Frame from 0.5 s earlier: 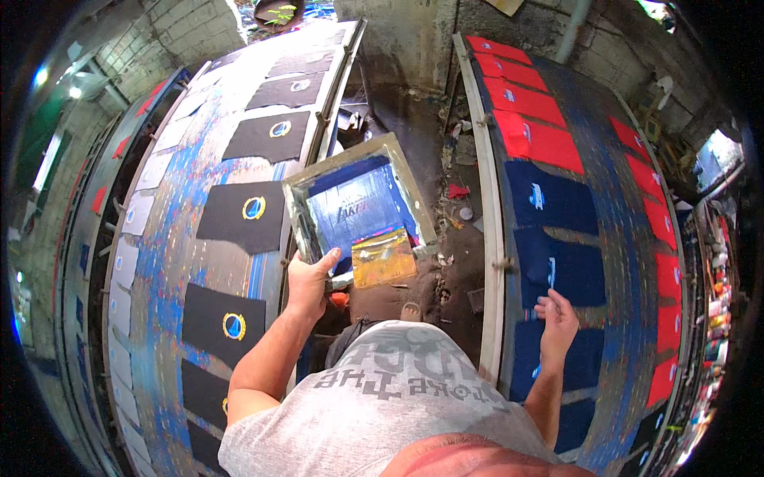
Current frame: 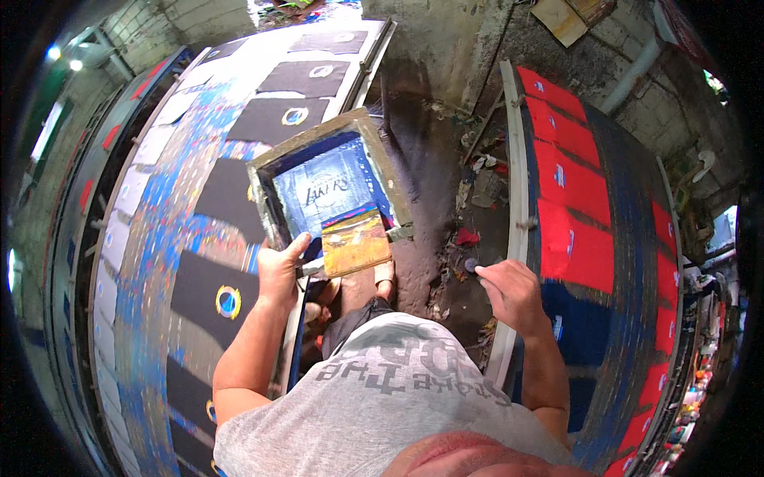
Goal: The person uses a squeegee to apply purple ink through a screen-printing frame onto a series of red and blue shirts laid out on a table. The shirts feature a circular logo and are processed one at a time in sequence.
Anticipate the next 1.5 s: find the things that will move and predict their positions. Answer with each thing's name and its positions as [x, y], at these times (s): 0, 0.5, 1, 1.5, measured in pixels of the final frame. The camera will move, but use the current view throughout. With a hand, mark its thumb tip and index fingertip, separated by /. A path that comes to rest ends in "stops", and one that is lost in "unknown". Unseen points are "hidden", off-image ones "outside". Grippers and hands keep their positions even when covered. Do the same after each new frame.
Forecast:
wooden screen-printing frame: [328, 191] [385, 72] [446, 36] [464, 48]
yellow wooden squeegee: [355, 242] [398, 105] [438, 57] [431, 65]
left hand: [307, 234]/[295, 223] [364, 89]/[354, 89] [424, 38]/[419, 37] [429, 41]/[434, 38]
right hand: [487, 281]/[483, 269] [499, 137]/[497, 128] [496, 85]/[498, 79] [451, 114]/[468, 109]

